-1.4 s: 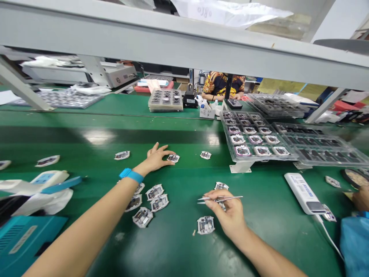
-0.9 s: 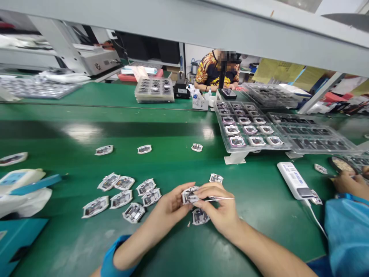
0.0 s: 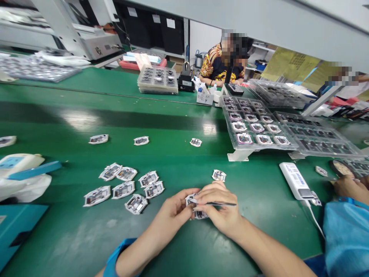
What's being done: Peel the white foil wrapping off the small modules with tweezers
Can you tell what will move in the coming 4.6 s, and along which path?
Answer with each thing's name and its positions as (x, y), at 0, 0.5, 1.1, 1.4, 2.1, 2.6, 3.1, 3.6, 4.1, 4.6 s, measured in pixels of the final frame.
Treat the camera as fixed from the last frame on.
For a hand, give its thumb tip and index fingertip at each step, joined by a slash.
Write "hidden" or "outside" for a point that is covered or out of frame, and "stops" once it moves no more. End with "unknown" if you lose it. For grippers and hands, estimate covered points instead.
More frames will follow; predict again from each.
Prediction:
metal tweezers: (217, 203) (219, 185) (220, 184) (221, 184) (222, 186) (222, 188) (222, 186) (222, 186) (222, 187) (220, 190)
left hand: (200, 208)/(202, 193) (194, 193)/(198, 191) (199, 200)/(199, 192) (201, 202)/(199, 191) (197, 202)/(199, 192) (195, 203)/(199, 193) (198, 203)/(200, 192) (198, 201)/(199, 192) (199, 202)/(200, 192) (197, 192)/(197, 191)
right hand: (196, 204)/(195, 206) (205, 188)/(206, 190) (205, 188)/(206, 189) (205, 187)/(207, 189) (205, 189)/(207, 190) (205, 192)/(207, 193) (207, 189)/(209, 190) (206, 189)/(208, 189) (206, 190)/(206, 192) (205, 192)/(205, 194)

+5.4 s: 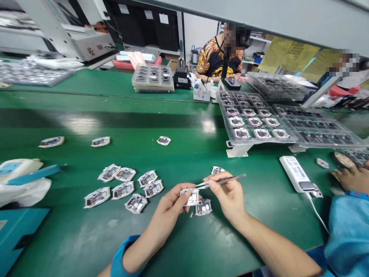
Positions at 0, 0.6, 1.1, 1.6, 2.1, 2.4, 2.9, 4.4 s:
metal tweezers: (219, 182) (215, 184) (215, 184) (216, 184) (216, 182) (216, 183) (217, 182) (214, 189)
left hand: (194, 189)/(196, 189) (193, 191)/(197, 191) (193, 196)/(198, 193) (193, 197)/(198, 191) (196, 201)/(200, 190) (194, 202)/(200, 191) (189, 189)/(195, 187) (193, 190)/(195, 196)
right hand: (210, 181)/(210, 181) (200, 189)/(202, 191) (200, 187)/(203, 188) (201, 187)/(203, 188) (202, 187)/(205, 187) (202, 188)/(204, 188) (204, 184)/(206, 181) (200, 193)/(200, 194)

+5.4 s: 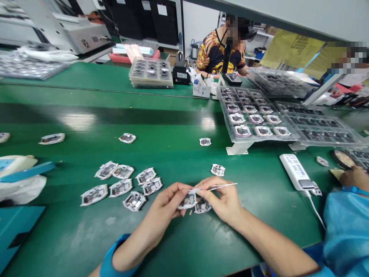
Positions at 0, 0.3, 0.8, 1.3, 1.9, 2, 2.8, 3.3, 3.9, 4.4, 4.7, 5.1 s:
metal tweezers: (213, 188) (214, 186) (212, 188) (215, 187) (218, 186) (217, 186) (232, 172) (229, 172) (217, 190) (212, 199) (209, 211) (216, 185)
small white module: (187, 200) (188, 200) (189, 198) (186, 199) (147, 137) (141, 138) stops
small white module: (127, 138) (127, 138) (127, 138) (127, 138) (127, 138) (81, 130) (206, 183) (200, 179) stops
small white module: (205, 142) (205, 142) (205, 142) (205, 142) (205, 142) (205, 142) (205, 142) (194, 144) (178, 198) (154, 201) (159, 196) (164, 200)
left hand: (193, 188)/(193, 194) (194, 188)/(194, 194) (193, 189)/(194, 191) (197, 205)/(197, 188) (150, 132)/(145, 124) (141, 131)/(136, 123) (205, 171)/(206, 159) (194, 150)/(190, 144) (189, 195)/(192, 184) (192, 199)/(196, 187) (191, 196)/(196, 185) (188, 188)/(194, 186)
right hand: (198, 192)/(199, 193) (199, 190)/(201, 190) (199, 192)/(200, 191) (201, 189)/(200, 189) (203, 188)/(203, 186) (203, 189)/(203, 187) (218, 171)/(219, 169) (216, 173)/(216, 171) (199, 195)/(199, 195) (194, 201)/(192, 204) (193, 207)/(186, 210) (202, 188)/(202, 188)

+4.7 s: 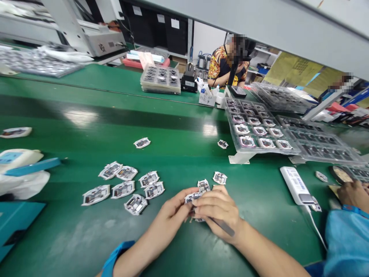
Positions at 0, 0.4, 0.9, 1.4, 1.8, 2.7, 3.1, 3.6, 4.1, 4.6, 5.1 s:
metal tweezers: (214, 219) (222, 193) (221, 187) (221, 188) (222, 187) (222, 188) (222, 189) (220, 194) (218, 192) (219, 190) (220, 190)
small white module: (193, 199) (196, 203) (200, 200) (204, 199) (205, 197) (207, 196) (207, 196) (206, 200) (209, 202) (211, 200) (211, 199)
left hand: (196, 203)/(200, 192) (193, 195)/(198, 192) (195, 194)/(199, 191) (199, 201)/(201, 192) (197, 199)/(200, 191) (194, 198)/(200, 192) (195, 197)/(200, 191) (197, 195)/(197, 192) (193, 194)/(199, 194) (196, 199)/(201, 195) (197, 203)/(202, 194)
right hand: (199, 214)/(192, 216) (207, 195)/(207, 195) (209, 189)/(210, 190) (207, 191)/(208, 190) (208, 189)/(210, 190) (208, 190)/(211, 190) (207, 192)/(210, 192) (204, 195)/(206, 196) (203, 195)/(205, 196) (205, 191)/(206, 192) (207, 192)/(209, 193)

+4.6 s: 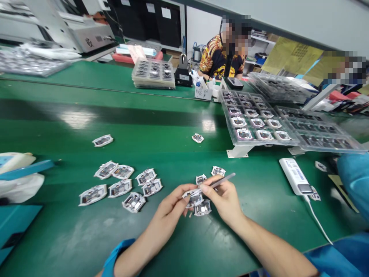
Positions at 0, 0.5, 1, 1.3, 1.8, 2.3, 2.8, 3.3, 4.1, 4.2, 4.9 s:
metal tweezers: (215, 185) (217, 185) (216, 188) (216, 189) (215, 189) (217, 184) (213, 192) (216, 199) (215, 190) stops
small white module: (193, 198) (193, 198) (191, 199) (191, 199) (191, 199) (188, 198) (186, 205) (184, 208) (186, 206) stops
left hand: (193, 194)/(198, 190) (194, 199)/(199, 189) (193, 198)/(200, 190) (194, 200)/(199, 189) (191, 195)/(198, 189) (188, 190)/(193, 190) (191, 189)/(193, 194) (192, 192)/(194, 199) (194, 193)/(194, 198) (194, 193)/(194, 198) (193, 196)/(196, 196)
right hand: (201, 186)/(203, 187) (203, 187)/(205, 188) (201, 192)/(204, 193) (202, 193)/(203, 194) (201, 192)/(203, 192) (204, 188)/(205, 184) (199, 195)/(201, 194) (200, 201)/(199, 204) (201, 195)/(202, 195) stops

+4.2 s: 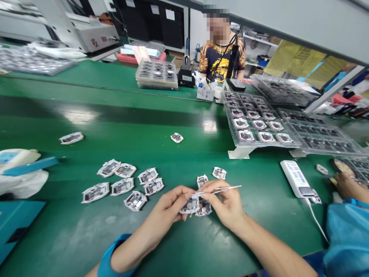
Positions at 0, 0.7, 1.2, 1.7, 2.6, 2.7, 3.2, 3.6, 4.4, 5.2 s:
metal tweezers: (217, 191) (218, 191) (217, 194) (221, 189) (221, 189) (223, 188) (218, 195) (214, 193) (218, 183) (219, 186)
small white module: (190, 205) (191, 202) (191, 202) (192, 169) (182, 141) stops
small white module: (177, 138) (177, 138) (177, 138) (177, 138) (162, 141) (166, 149) (194, 205) (197, 200) (197, 199) (197, 195)
left hand: (196, 193)/(196, 198) (195, 196)/(198, 196) (195, 197)/(198, 196) (194, 174)/(194, 167) (169, 145)/(162, 134) (174, 155)/(166, 140) (199, 207)/(191, 192) (203, 210)/(199, 191) (194, 191)/(197, 190) (197, 195)/(196, 189)
right hand: (203, 195)/(204, 195) (204, 193)/(205, 193) (203, 196)/(203, 194) (207, 189)/(207, 189) (206, 191)/(207, 190) (208, 189)/(209, 187) (200, 200)/(201, 201) (199, 195)/(199, 196) (204, 186)/(206, 189) (204, 189)/(206, 188)

